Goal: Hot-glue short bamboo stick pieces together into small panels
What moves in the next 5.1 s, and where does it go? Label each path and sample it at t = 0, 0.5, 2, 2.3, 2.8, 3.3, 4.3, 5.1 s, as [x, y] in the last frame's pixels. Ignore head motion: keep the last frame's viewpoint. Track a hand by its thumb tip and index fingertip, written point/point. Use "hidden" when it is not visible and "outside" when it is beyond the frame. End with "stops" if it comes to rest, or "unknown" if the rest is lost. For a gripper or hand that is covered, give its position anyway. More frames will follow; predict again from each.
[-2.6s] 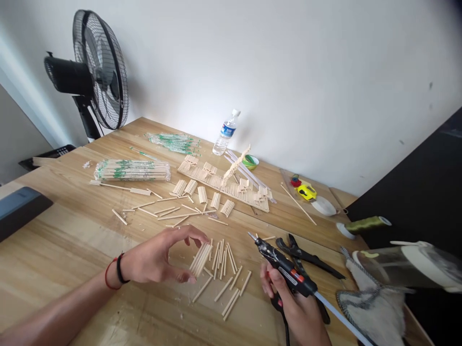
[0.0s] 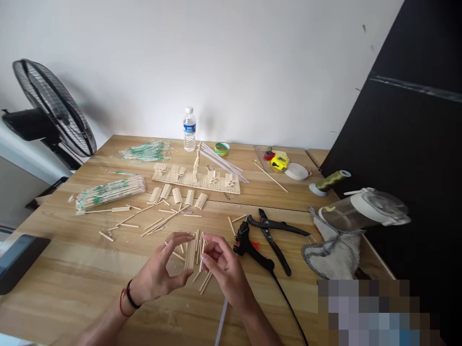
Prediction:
small bamboo stick panel: [191, 255] [197, 247] [178, 247] [179, 245] [182, 247] [182, 250] [178, 254] [181, 252]
short bamboo stick: [202, 252] [204, 246] [182, 248] [183, 245] [186, 247] [186, 250] stops
left hand: [189, 266]/[193, 239] [197, 261]/[203, 234] [179, 265]/[180, 233] [177, 262]/[178, 229] [177, 266]/[180, 230] [176, 269]/[179, 234] [174, 277]/[179, 235] [176, 274]/[180, 235]
right hand: [203, 251]/[202, 238] [205, 244]/[206, 232] [175, 263]/[185, 232] [179, 261]/[187, 230] [183, 267]/[188, 233] [183, 267]/[188, 233] [182, 272]/[184, 234] [186, 272]/[186, 234]

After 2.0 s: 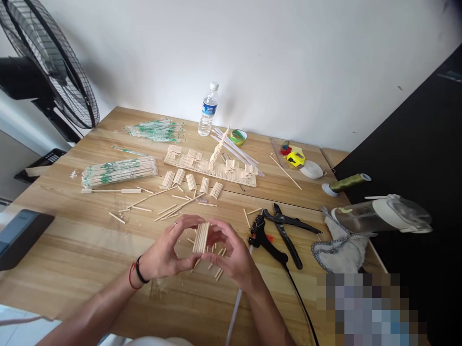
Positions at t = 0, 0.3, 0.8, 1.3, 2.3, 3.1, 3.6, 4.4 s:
left hand: [201, 255]/[205, 223] [198, 252]/[203, 220] [198, 256]/[204, 220] [196, 258]/[202, 224] [196, 266]/[202, 225] [198, 264]/[203, 225] [199, 260]/[204, 224] [199, 258]/[204, 224]

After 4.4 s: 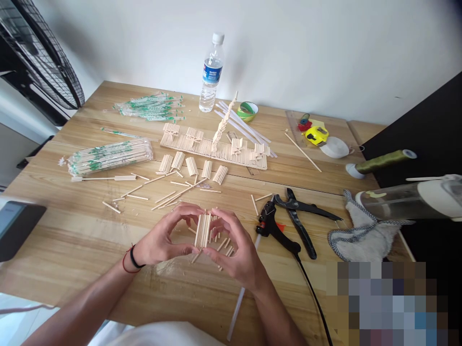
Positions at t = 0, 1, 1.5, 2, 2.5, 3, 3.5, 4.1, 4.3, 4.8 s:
small bamboo stick panel: [203, 231] [202, 233] [203, 233] [203, 233] [186, 240] [146, 259] [120, 305] [165, 278] [166, 261] [159, 258]
short bamboo stick: [208, 232] [207, 234] [207, 234] [207, 234] [190, 243] [150, 260] [125, 308] [171, 279] [172, 261] [165, 258]
left hand: [198, 252]/[203, 215] [200, 252]/[203, 215] [199, 253]/[203, 216] [198, 255]/[204, 215] [189, 246]/[183, 259] [143, 258]/[144, 275] [110, 339]/[130, 271] [157, 306]/[171, 252] [159, 286]/[170, 238] [151, 287]/[162, 238]
right hand: [204, 246]/[212, 210] [200, 249]/[208, 216] [200, 250]/[208, 218] [200, 249]/[206, 217] [190, 254]/[191, 224] [152, 274]/[146, 242] [118, 328]/[129, 280] [158, 308]/[176, 250] [162, 287]/[176, 236] [153, 287]/[171, 229]

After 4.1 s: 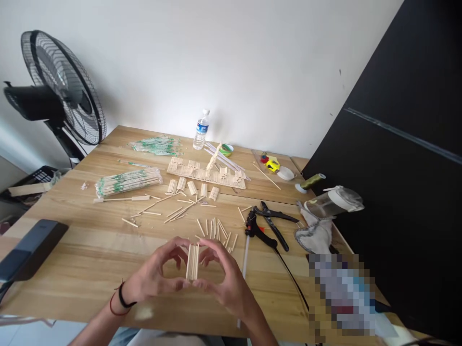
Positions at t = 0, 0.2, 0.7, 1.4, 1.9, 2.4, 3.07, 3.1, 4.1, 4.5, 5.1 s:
black hot glue gun: [253, 226] [253, 226] [253, 226] [253, 225] [254, 228] [260, 230] hidden hidden [216, 243] stops
small bamboo stick panel: [193, 262] [191, 251] [185, 250] [187, 241] [185, 242] [184, 237] [182, 230] stops
short bamboo stick: [197, 262] [195, 251] [189, 250] [191, 242] [189, 241] [188, 237] hidden hidden hidden hidden hidden
left hand: [189, 284]/[193, 245] [187, 271]/[191, 236] [182, 272]/[185, 236] [181, 257]/[186, 230] [179, 257]/[186, 230] [177, 253]/[184, 227] [176, 244]/[183, 221] stops
right hand: [192, 282]/[198, 241] [191, 268]/[197, 232] [186, 268]/[191, 229] [254, 228]/[256, 219] [258, 236]/[257, 228] [246, 229]/[249, 237] unknown

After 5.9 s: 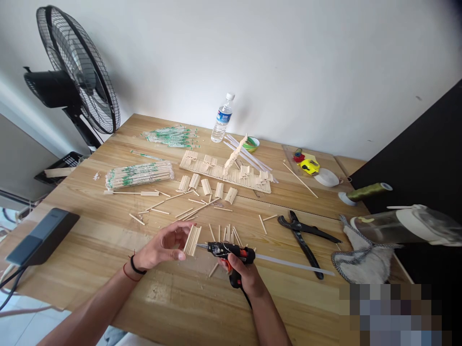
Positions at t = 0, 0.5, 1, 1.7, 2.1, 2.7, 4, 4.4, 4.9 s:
black hot glue gun: [230, 253] [233, 251] [234, 250] [233, 252] [234, 250] [234, 251] [238, 249] [228, 249] [198, 240]
small bamboo stick panel: [192, 240] [192, 242] [193, 243] [193, 242] [193, 243] [193, 243] [193, 247] [184, 242] [179, 243]
left hand: [184, 258]/[194, 225] [184, 260]/[195, 226] [185, 261]/[196, 228] [184, 260]/[195, 226] [184, 261]/[196, 227] [183, 262]/[195, 227] [183, 267]/[196, 230] [172, 260]/[188, 226] [167, 254]/[185, 226]
right hand: [228, 253]/[224, 265] [231, 252]/[227, 265] [231, 251]/[227, 265] [230, 253]/[228, 266] [231, 250]/[227, 264] [231, 251]/[227, 265] [234, 246]/[229, 261] [218, 250]/[223, 249] [222, 244]/[220, 229]

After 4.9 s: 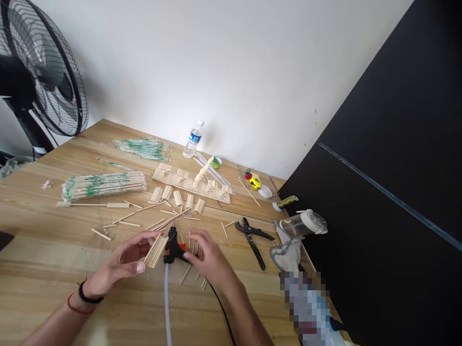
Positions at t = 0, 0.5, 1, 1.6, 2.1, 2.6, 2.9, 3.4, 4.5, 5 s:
small bamboo stick panel: [156, 251] [161, 256] [167, 274] [186, 295] [189, 296] [185, 275] [188, 276] [185, 267] [141, 254] [121, 256]
black cutting pliers: [249, 233] [252, 233] [241, 245] [208, 275] [207, 276] [205, 260] [205, 264] [202, 260] [241, 236] [227, 233]
left hand: [144, 263]/[161, 234] [149, 277]/[164, 240] [149, 301]/[175, 249] [171, 334]/[192, 266] outside/[192, 269] [178, 297]/[184, 270] [183, 296]/[190, 283] [179, 279]/[187, 272] [139, 269]/[145, 258] [121, 268]/[126, 260]
right hand: [192, 251]/[191, 237] [255, 247]/[253, 231] [231, 251]/[227, 247] [199, 278]/[196, 269] [198, 277]/[195, 272] [199, 267]/[200, 270] [198, 272]/[193, 266] [196, 268]/[200, 281] [237, 237]/[245, 239] [218, 225]/[220, 222]

